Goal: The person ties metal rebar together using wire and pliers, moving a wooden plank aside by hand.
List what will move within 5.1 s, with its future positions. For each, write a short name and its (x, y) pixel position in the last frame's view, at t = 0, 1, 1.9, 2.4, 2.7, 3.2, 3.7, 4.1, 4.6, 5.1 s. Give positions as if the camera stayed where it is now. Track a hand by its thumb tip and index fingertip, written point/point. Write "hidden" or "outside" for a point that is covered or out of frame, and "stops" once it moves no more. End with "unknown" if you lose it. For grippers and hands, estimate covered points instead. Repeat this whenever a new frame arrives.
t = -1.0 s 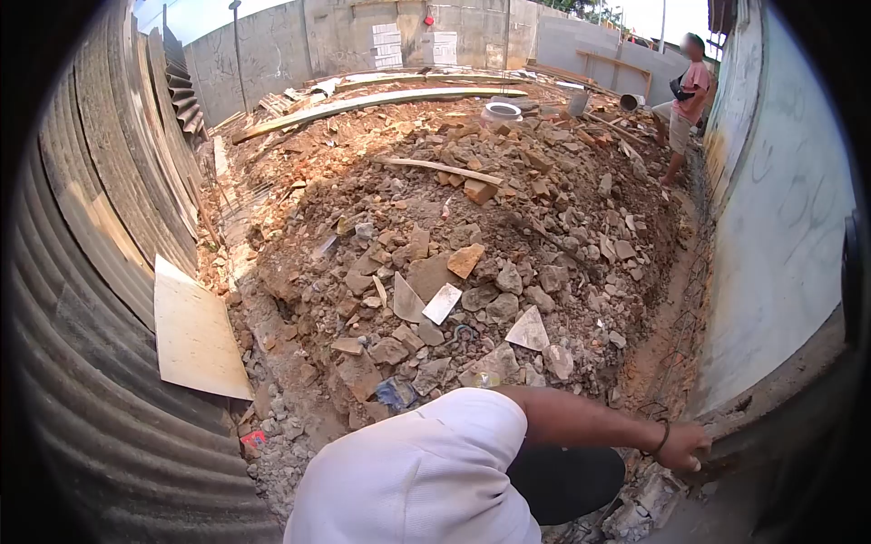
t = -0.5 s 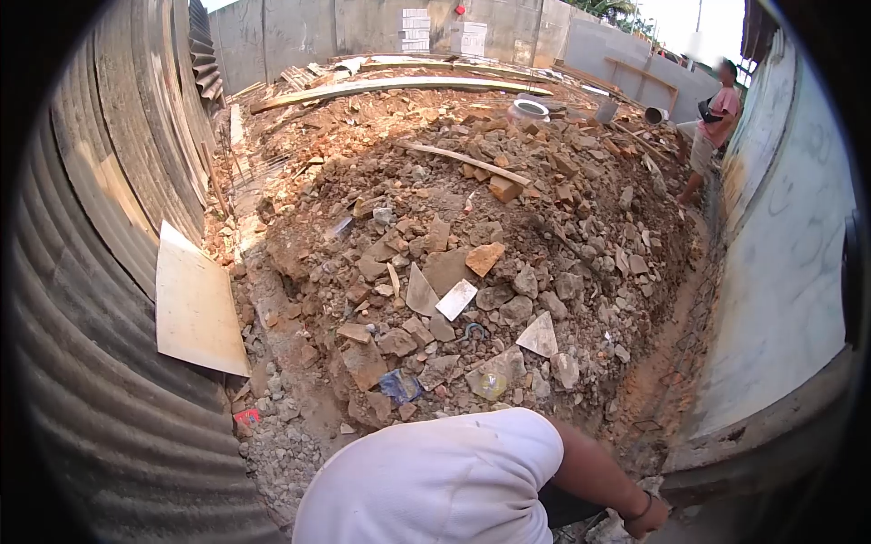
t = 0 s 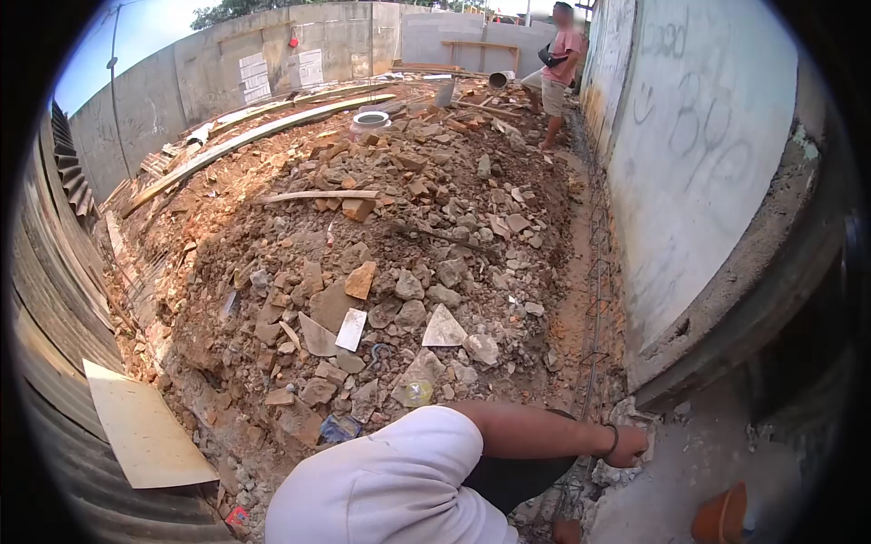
metal pliers: hidden hidden (548, 512) (557, 505) (565, 500) hidden hidden hidden hidden hidden
left hand: (631, 462)/(630, 455) (444, 320)/(445, 322) (568, 474)/(572, 469) (569, 475)/(574, 471) (567, 475)/(572, 471) (568, 474)/(573, 468) (565, 474)/(575, 471) (584, 442)/(590, 434) (437, 241)/(437, 223) (438, 231)/(437, 227)
right hand: (558, 517)/(568, 520) (557, 523)/(563, 527) (539, 516)/(551, 524) (549, 503)/(547, 507) (555, 501)/(554, 504) (558, 503)/(552, 501) (552, 503)/(543, 503) (559, 496)/(552, 497) (577, 477)/(574, 480) (528, 524)/(527, 523)

